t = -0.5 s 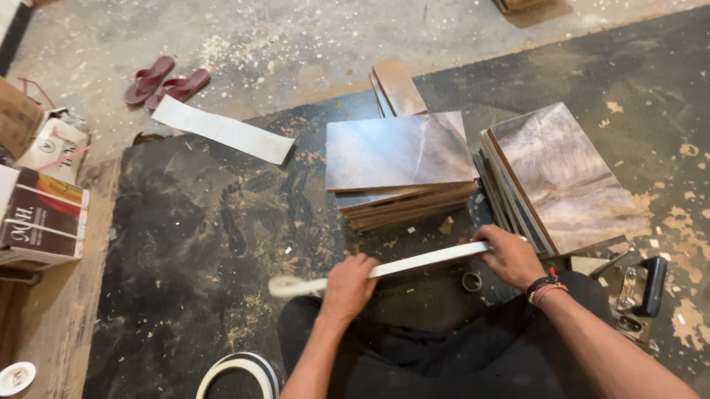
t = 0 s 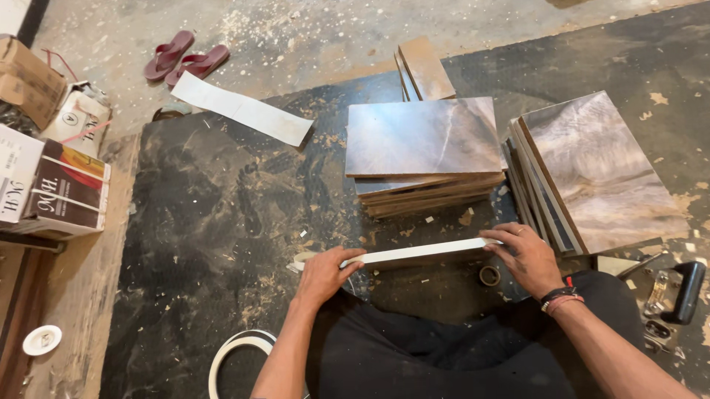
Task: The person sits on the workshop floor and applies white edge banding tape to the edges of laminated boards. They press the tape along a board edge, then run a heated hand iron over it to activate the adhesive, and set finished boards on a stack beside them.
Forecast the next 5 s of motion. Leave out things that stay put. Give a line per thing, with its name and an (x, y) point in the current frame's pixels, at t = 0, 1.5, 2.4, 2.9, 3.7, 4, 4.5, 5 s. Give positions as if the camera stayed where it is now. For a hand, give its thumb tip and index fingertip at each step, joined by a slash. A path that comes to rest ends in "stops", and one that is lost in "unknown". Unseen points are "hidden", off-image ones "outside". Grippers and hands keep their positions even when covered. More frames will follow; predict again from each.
hand iron with black handle: (672, 301) (670, 314) (524, 241) (508, 244) (504, 246) (522, 241) (404, 259) (502, 246)
white edge banding strip with curled end: (388, 255) (385, 259) (380, 260) (378, 261) (371, 262) (379, 260) (357, 261) (371, 260)
left hand: (362, 262)/(361, 250) (441, 255)/(439, 251) (445, 257)/(441, 252) (443, 260)/(441, 254) (407, 264)/(405, 258) (411, 263)/(407, 257) (372, 265)/(367, 263) (368, 265)/(362, 263)
right hand: (485, 247)/(483, 233) (665, 272)/(657, 280) (523, 218)/(524, 195) (504, 221)/(507, 195) (492, 220)/(498, 197) (520, 210)/(529, 191) (393, 235)/(400, 213) (502, 220)/(513, 207)

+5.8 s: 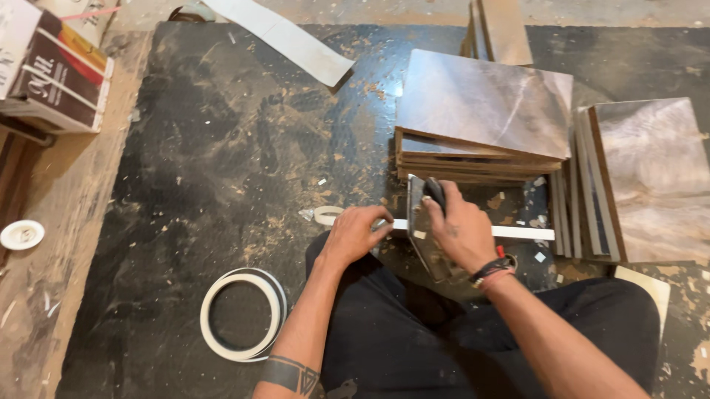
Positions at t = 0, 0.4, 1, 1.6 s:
hand iron with black handle: (433, 227) (420, 226) stops
white edge banding strip with curled end: (377, 223) (366, 219) (360, 218) (324, 229)
left hand: (389, 225)/(387, 219) (382, 219)/(378, 213) (388, 209)/(384, 199) (340, 224)/(345, 214)
right hand: (428, 199)/(439, 185) (413, 196)/(427, 181) stops

